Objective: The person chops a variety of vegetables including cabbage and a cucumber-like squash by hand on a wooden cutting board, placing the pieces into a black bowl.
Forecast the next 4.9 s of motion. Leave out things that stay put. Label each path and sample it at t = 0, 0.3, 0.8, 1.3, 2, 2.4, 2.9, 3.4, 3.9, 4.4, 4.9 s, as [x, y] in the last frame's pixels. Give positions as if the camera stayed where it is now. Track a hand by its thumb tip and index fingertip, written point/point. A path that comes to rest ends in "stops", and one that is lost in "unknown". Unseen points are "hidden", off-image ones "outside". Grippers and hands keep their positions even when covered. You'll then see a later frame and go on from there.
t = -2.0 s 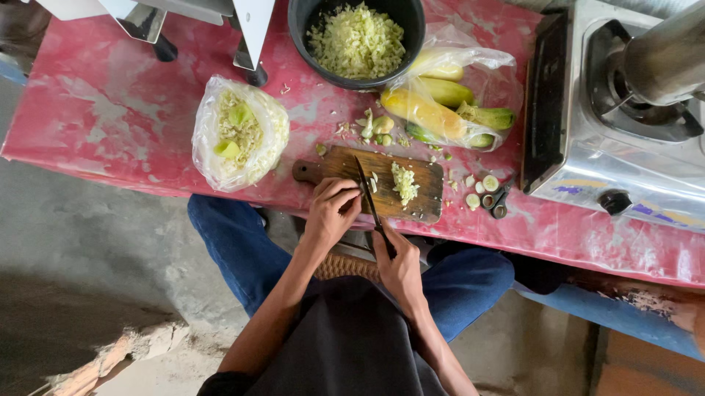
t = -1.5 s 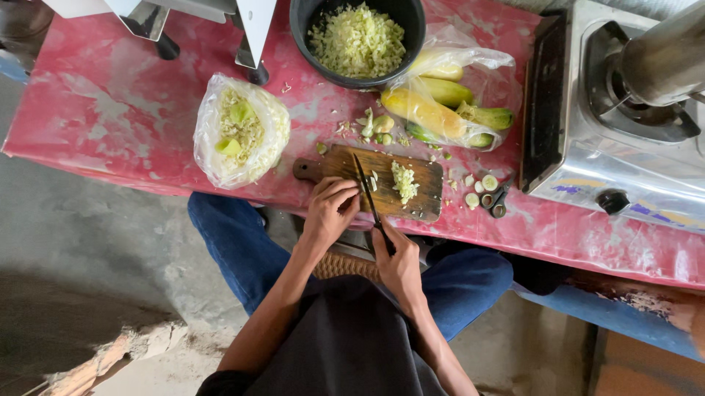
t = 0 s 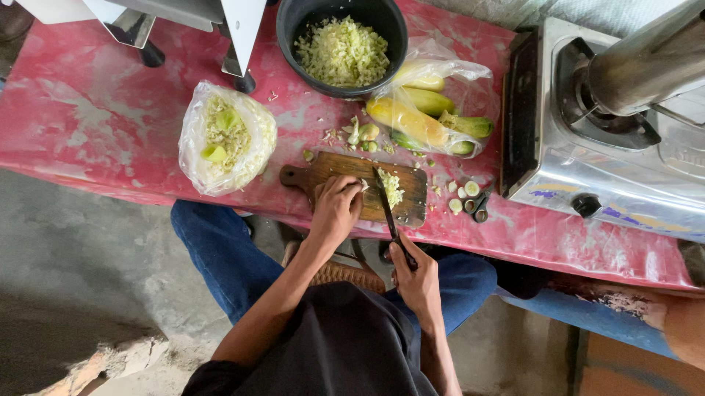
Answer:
black kitchen knife: [392, 224] [389, 223] [391, 225] [381, 229] [389, 228] [376, 225] [375, 221] [370, 220] [368, 221] [363, 219] [358, 217]
small cut cucumber piece: [363, 185] [361, 189] [358, 185] [356, 182] [358, 187] [355, 189] [356, 190] [351, 189] stops
left hand: [360, 198]/[359, 187] [357, 202]/[350, 196] [354, 195]/[348, 191] [357, 189]/[351, 185] [352, 196]/[353, 189] [347, 198]/[347, 187] [348, 200]/[347, 188] [344, 197]/[344, 190] stops
right hand: [392, 246]/[396, 230] [391, 247]/[396, 229] [395, 251]/[398, 232] [388, 257]/[390, 238] [394, 254]/[399, 234] [382, 253]/[388, 234] [380, 249]/[385, 231] [375, 245]/[380, 226] [372, 246]/[377, 227] [368, 245]/[373, 225] [364, 243]/[368, 225]

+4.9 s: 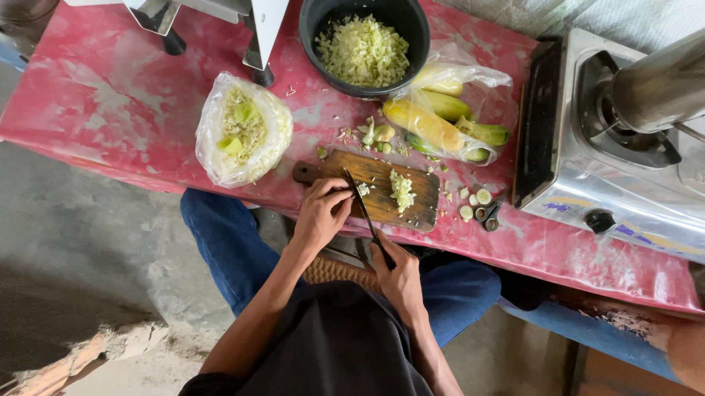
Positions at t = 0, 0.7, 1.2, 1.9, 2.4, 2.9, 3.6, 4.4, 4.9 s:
black kitchen knife: [368, 220] [390, 223] [399, 236] [434, 250] [401, 239] [394, 236] [394, 230] [398, 234] [437, 241]
small cut cucumber piece: [359, 190] [367, 192] [383, 201] [377, 187] [379, 188] [381, 189] [379, 187] [380, 189] hidden
left hand: [349, 199]/[350, 193] [359, 205]/[362, 196] [392, 244]/[398, 220] [370, 187]/[365, 174] [372, 198]/[375, 190] [371, 199]/[376, 191] [370, 198]/[374, 189] [372, 196]/[372, 182] [406, 201]/[403, 197]
right hand: [373, 246]/[378, 228] [390, 244]/[399, 226] [399, 261]/[407, 236] [434, 276]/[440, 254] [400, 263]/[408, 246] [395, 262]/[402, 244] [394, 256]/[403, 238] [396, 255]/[405, 240] [436, 260]/[424, 249]

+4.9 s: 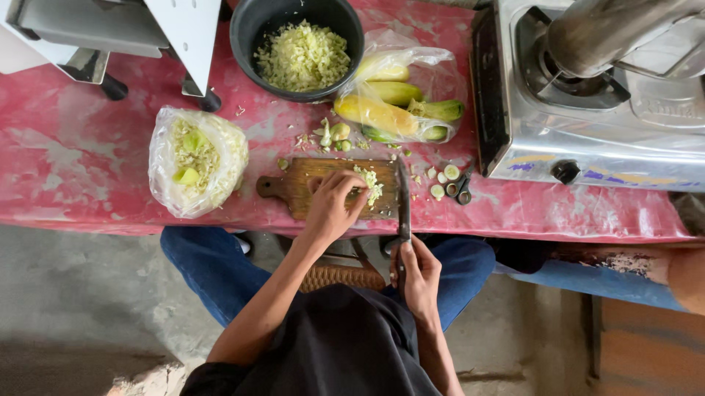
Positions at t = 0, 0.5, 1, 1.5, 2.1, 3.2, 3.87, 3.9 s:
black kitchen knife: [404, 225] [468, 237] [469, 238] [354, 231] [372, 218] [352, 223] [348, 213] [348, 213]
round cucumber slice: [437, 191] [444, 190] [428, 180] [310, 186] [342, 201] [335, 195] stops
left hand: [366, 193]/[362, 189] [444, 194]/[441, 183] [426, 184]/[430, 178] [308, 187]/[304, 184] [341, 204]/[340, 197] [331, 203]/[332, 198] stops
right hand: [405, 244]/[394, 236] [468, 254]/[455, 238] [468, 256]/[457, 241] [359, 253]/[365, 235] [374, 239]/[380, 223] [354, 243]/[360, 225] [350, 235]/[357, 218] [350, 235]/[358, 218]

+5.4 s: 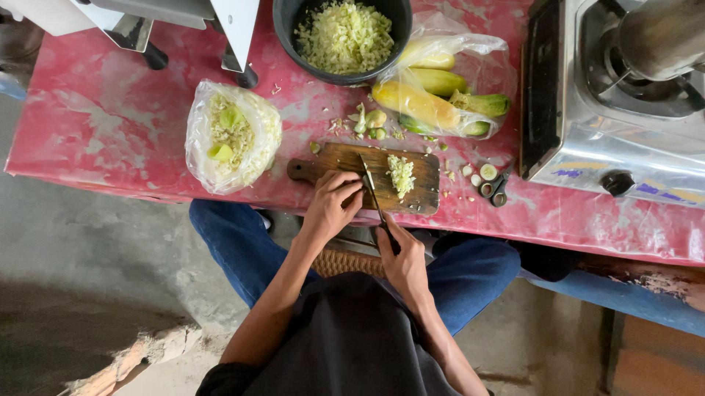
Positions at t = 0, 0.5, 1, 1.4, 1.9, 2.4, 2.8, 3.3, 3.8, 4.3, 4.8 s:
black kitchen knife: [379, 209] [400, 216] [392, 219] [386, 212] [385, 206] [382, 203] [381, 203] [380, 205] [378, 209] stops
left hand: [360, 195]/[359, 186] [368, 183]/[362, 177] [366, 186]/[367, 180] [366, 189]/[364, 178] [364, 186]/[363, 178] [361, 185]/[358, 179] [361, 187]/[358, 180] [359, 191]/[357, 186] [357, 192]/[358, 187] stops
right hand: [379, 231]/[386, 212] [402, 241]/[408, 223] [393, 242]/[400, 223] [388, 237]/[394, 218] [386, 229]/[392, 209] [384, 222]/[390, 205] [382, 225]/[388, 206] [382, 228]/[389, 211] [381, 232]/[387, 214] stops

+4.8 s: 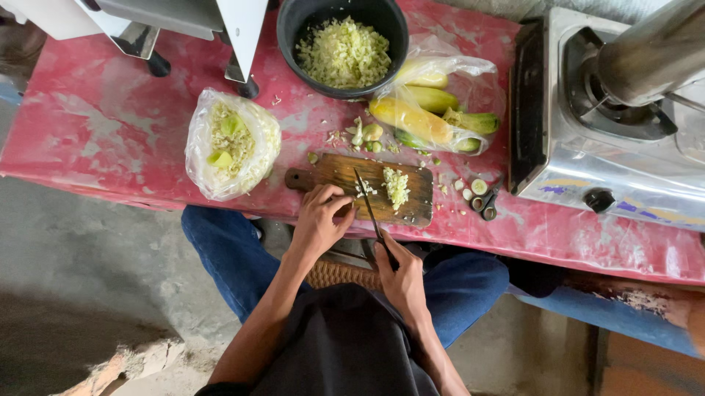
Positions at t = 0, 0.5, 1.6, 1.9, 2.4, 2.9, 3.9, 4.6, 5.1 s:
black kitchen knife: [373, 221] [387, 223] [419, 250] [402, 232] [392, 222] [389, 223] [388, 221] [385, 222] [382, 217]
left hand: [353, 208]/[350, 198] [353, 203]/[352, 195] [369, 195]/[369, 180] [366, 195]/[369, 179] [361, 196]/[366, 182] [361, 198]/[364, 186] stops
right hand: [377, 245]/[384, 228] [389, 246]/[396, 231] [422, 273]/[431, 251] [404, 258]/[411, 237] [393, 245]/[400, 229] [391, 247]/[398, 231] [390, 242]/[398, 226] [387, 246]/[395, 228] [385, 240]/[391, 225]

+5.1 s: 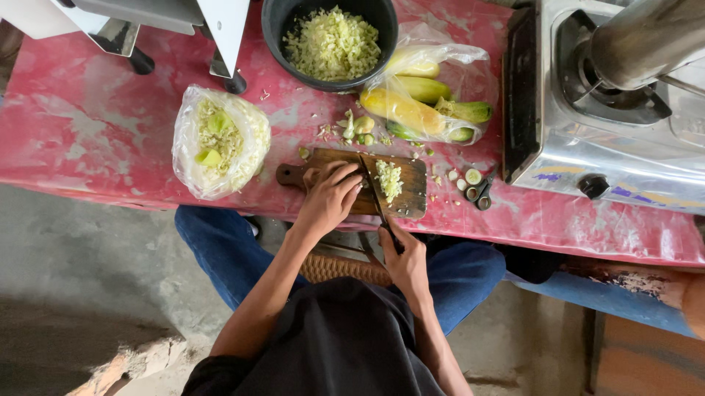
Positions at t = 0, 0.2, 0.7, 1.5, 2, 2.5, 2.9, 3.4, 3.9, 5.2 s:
black kitchen knife: [379, 208] [386, 212] [387, 218] [404, 218] [394, 228] [387, 225] [395, 222] [386, 224] stops
left hand: [356, 191]/[357, 180] [352, 193]/[349, 176] [342, 189]/[338, 178] [368, 187]/[375, 169] [351, 176]/[357, 160] [356, 193]/[358, 184] [361, 194]/[363, 183] [356, 192]/[356, 187] stops
right hand: [382, 232]/[388, 216] [390, 238]/[393, 221] [389, 241]/[395, 223] [405, 241]/[409, 223] [399, 251]/[400, 235] [393, 249]/[395, 233] [401, 248]/[403, 230] [391, 252]/[395, 234] [385, 247]/[391, 228] [389, 246]/[386, 234]

